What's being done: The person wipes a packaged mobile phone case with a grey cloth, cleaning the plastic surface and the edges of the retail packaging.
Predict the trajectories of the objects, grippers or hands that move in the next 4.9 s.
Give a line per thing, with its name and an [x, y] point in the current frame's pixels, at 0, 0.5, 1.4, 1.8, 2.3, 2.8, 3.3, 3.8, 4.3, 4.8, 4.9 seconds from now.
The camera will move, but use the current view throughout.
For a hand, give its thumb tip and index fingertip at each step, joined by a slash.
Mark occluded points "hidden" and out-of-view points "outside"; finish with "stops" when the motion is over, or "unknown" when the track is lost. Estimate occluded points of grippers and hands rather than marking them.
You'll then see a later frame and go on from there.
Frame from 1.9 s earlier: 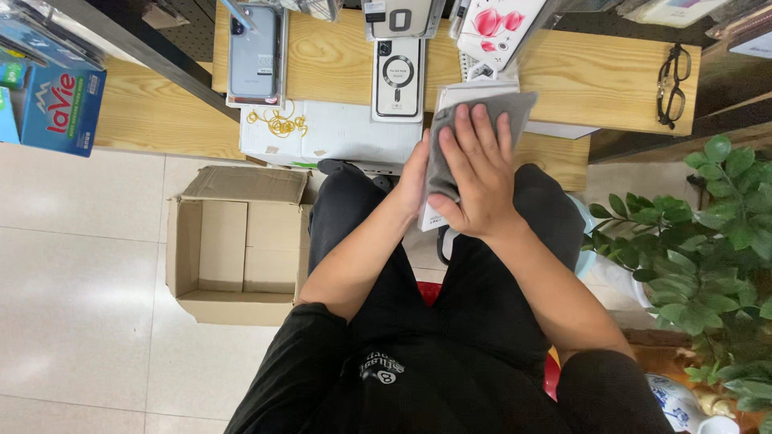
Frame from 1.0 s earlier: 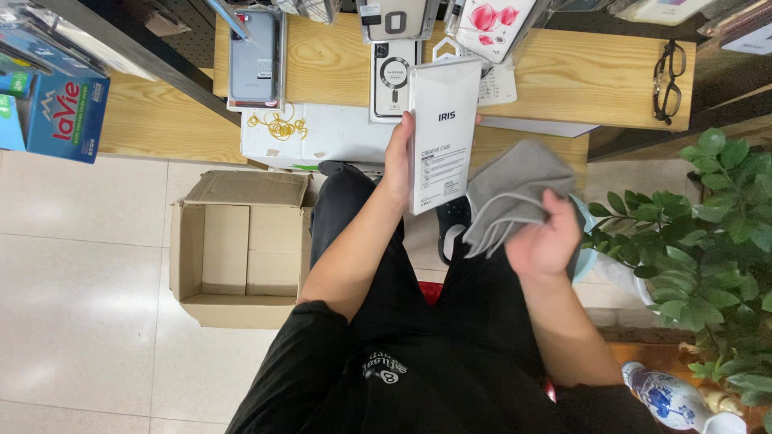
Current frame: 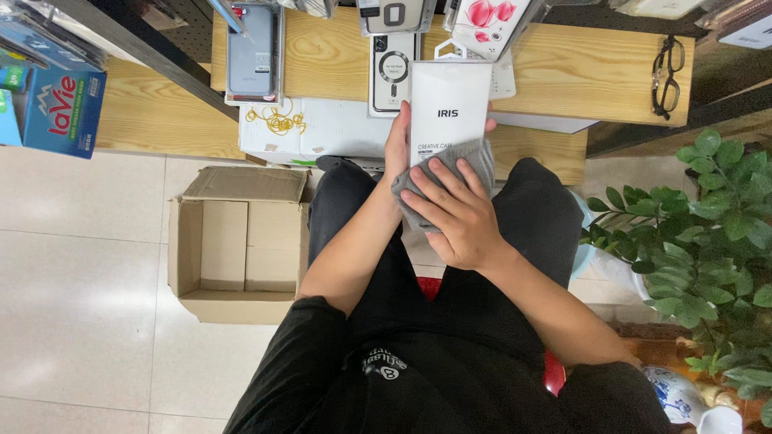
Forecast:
packaged phone case with handwritten label: [449, 135] [418, 128] [412, 131] [411, 132] [437, 110] [469, 149] [460, 164] [468, 164] [472, 161] stops
grey cloth: [444, 181] [528, 174] [444, 174] [466, 165] [494, 136] [511, 150] [499, 152] [507, 151] [514, 142] stops
left hand: [404, 97]/[469, 96] [361, 105]/[421, 84] [365, 118]/[417, 94] [363, 114]/[415, 88] [471, 132]/[407, 75] [451, 122]/[432, 81] [436, 107]/[431, 109] [444, 111]/[447, 103] [441, 120]/[449, 100] [449, 112]/[455, 96] [448, 116]/[457, 93]
right hand: [427, 225]/[399, 194] [532, 194]/[557, 168] [433, 200]/[427, 175] [455, 185]/[455, 162] [512, 141]/[508, 120] [500, 117]/[500, 115] [484, 133]/[482, 133] [495, 130]/[493, 135] [501, 122]/[497, 133] [504, 117]/[497, 126] [502, 120]/[496, 127]

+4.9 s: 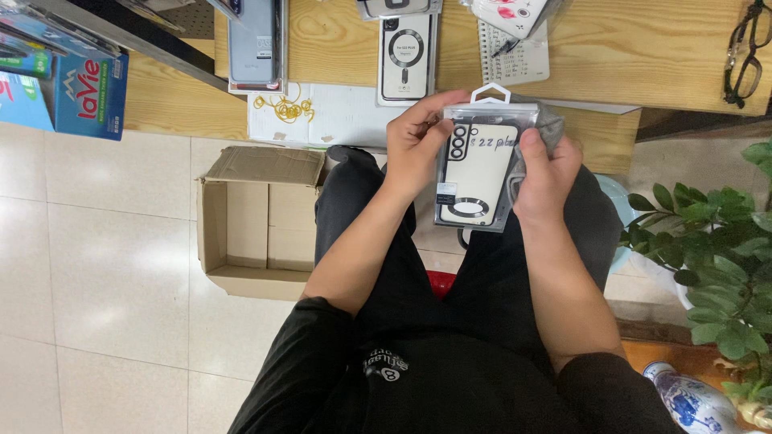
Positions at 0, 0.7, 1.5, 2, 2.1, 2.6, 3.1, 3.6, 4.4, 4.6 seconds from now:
packaged phone case with handwritten label: [484, 168] [483, 168] [511, 154] [493, 168] [488, 172] [478, 183] [487, 166] [491, 169] [488, 179] [487, 183]
grey cloth: [536, 145] [536, 148] [575, 130] [551, 123] [553, 124] [512, 142] [505, 184] [504, 185] [504, 178] [510, 171]
left hand: [456, 116]/[466, 90] [464, 119]/[461, 93] [444, 113]/[434, 112] [459, 127]/[504, 88] [462, 126]/[503, 89] [456, 145]/[499, 110] [471, 172]/[501, 130] [477, 166]/[507, 124] [468, 162]/[504, 119] [466, 164]/[507, 121]
right hand: [522, 121]/[514, 127] [523, 127]/[515, 135] [562, 110]/[552, 121] [554, 114]/[535, 123] [563, 114]/[545, 122] [482, 169]/[504, 134] [497, 169]/[497, 162] [497, 164]/[495, 160] [494, 159]/[490, 156] [498, 157]/[493, 153]

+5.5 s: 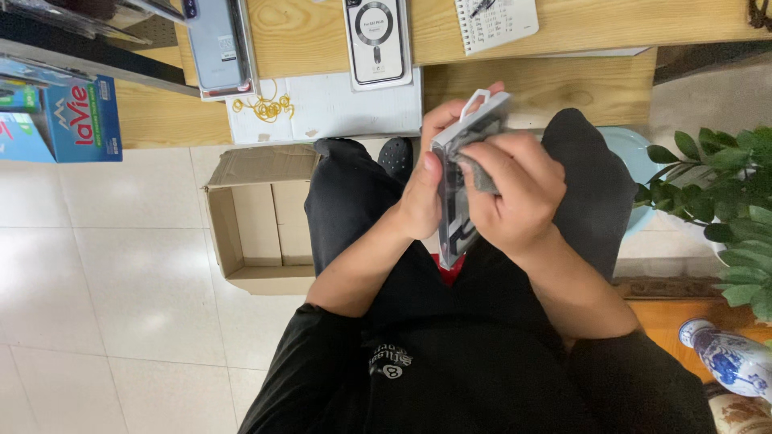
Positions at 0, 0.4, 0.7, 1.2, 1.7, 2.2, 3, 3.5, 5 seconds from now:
packaged phone case with handwritten label: [461, 180] [455, 177] [456, 175] [462, 175] [448, 149] [442, 159] [457, 147] [454, 148] [444, 187]
grey cloth: [480, 166] [476, 154] [476, 165] [484, 159] [450, 185] [464, 165] [441, 195] [440, 190] [453, 180]
left hand: [422, 157]/[472, 105] [416, 149]/[465, 98] [425, 155]/[468, 103] [433, 148]/[478, 100] [403, 162]/[441, 116] [403, 169]/[440, 100] [401, 162]/[442, 96] [396, 158]/[441, 90] [392, 159]/[461, 85]
right hand: [462, 154]/[455, 152] [463, 146]/[454, 141] [464, 145]/[459, 143] [474, 144]/[468, 137] [441, 165]/[437, 158] [442, 163]/[440, 156] [432, 170]/[431, 163] [433, 169]/[429, 164] [435, 162]/[436, 155]

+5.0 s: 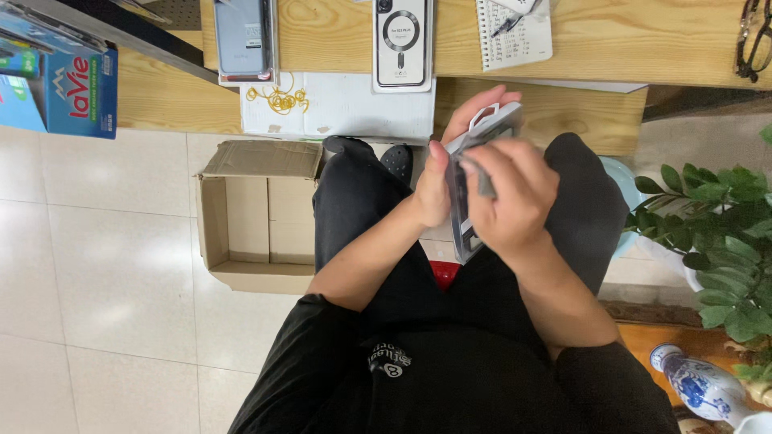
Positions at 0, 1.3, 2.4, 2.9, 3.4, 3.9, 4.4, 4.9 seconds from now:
grey cloth: [482, 176] [486, 147] [477, 151] [472, 145] [467, 154] [463, 159] [460, 159] [470, 157]
left hand: [426, 150]/[496, 89] [437, 118]/[507, 85] [432, 116]/[512, 84] [432, 111]/[507, 74] [428, 117]/[498, 76] [434, 121]/[501, 76] [428, 116]/[498, 69] [436, 122]/[500, 80]
right hand: [468, 157]/[467, 152] [470, 139]/[468, 137] [471, 138]/[468, 135] [470, 130]/[471, 128] [462, 138]/[461, 135] [466, 141]/[457, 137] [462, 147]/[451, 140] [454, 145]/[453, 140]

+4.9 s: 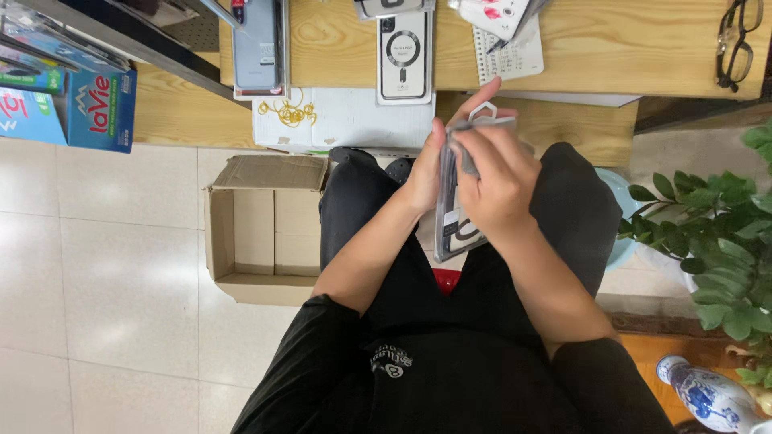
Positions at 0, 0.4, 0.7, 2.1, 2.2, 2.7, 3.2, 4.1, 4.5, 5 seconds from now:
packaged phone case with handwritten label: [467, 189] [464, 179] [462, 169] [446, 167] [440, 163] [442, 169] [431, 147] [441, 168] [426, 154] [405, 139]
grey cloth: [467, 156] [457, 172] [452, 175] [462, 97] [449, 114] [438, 118] [443, 202] [438, 126] [434, 190] [446, 227]
left hand: [436, 124]/[494, 88] [429, 115]/[489, 77] [422, 107]/[480, 70] [405, 93]/[464, 84] [393, 83]/[455, 69] [393, 95]/[456, 80] [366, 89]/[430, 59] [396, 92]/[448, 93] [373, 86]/[439, 64] [341, 73]/[401, 40]
right hand: [453, 145]/[451, 140] [451, 145]/[450, 142] [448, 158]/[444, 150] [429, 164]/[431, 117] [420, 179]/[422, 134] [394, 162]/[409, 89] [425, 223]/[405, 207] [392, 145]/[418, 125] [400, 216]/[390, 183] [450, 230]/[434, 222]

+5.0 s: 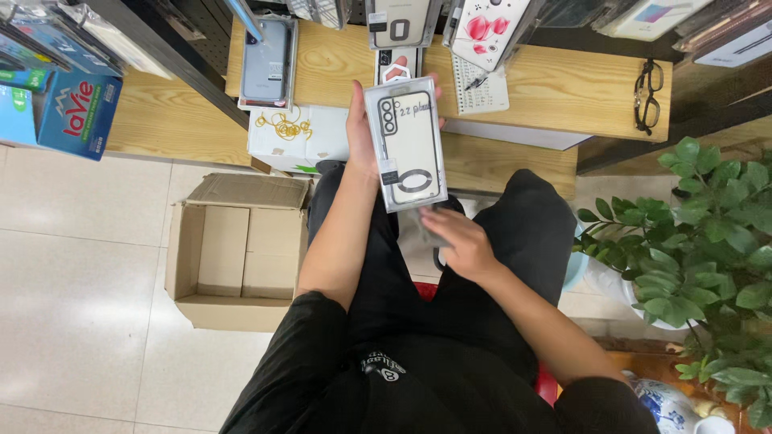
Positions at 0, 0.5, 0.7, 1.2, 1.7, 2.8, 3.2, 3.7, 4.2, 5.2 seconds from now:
packaged phone case with handwritten label: [405, 143] [437, 156] [467, 140] [457, 119] [455, 155] [439, 186] [403, 169] [408, 162] [414, 172] [397, 99]
grey cloth: [434, 225] [462, 217] [474, 210] [475, 207] [477, 207] [503, 182] [430, 311] [455, 260] [458, 243] [454, 246]
left hand: [357, 83]/[407, 63] [414, 99]/[437, 102] [440, 141]/[448, 124] [405, 141]/[422, 113] [417, 157]/[440, 160] [411, 187]/[441, 176] [380, 170]/[406, 167] [379, 165]/[408, 161] [392, 188]/[428, 154] [367, 84]/[382, 90]
right hand: [437, 230]/[424, 220] [465, 200]/[461, 194] [478, 195]/[477, 190] [484, 188]/[483, 183] [476, 186]/[475, 180] [484, 193]/[515, 173] [423, 320]/[413, 299] [462, 243]/[454, 236] [469, 218]/[463, 214] [463, 223]/[456, 218]

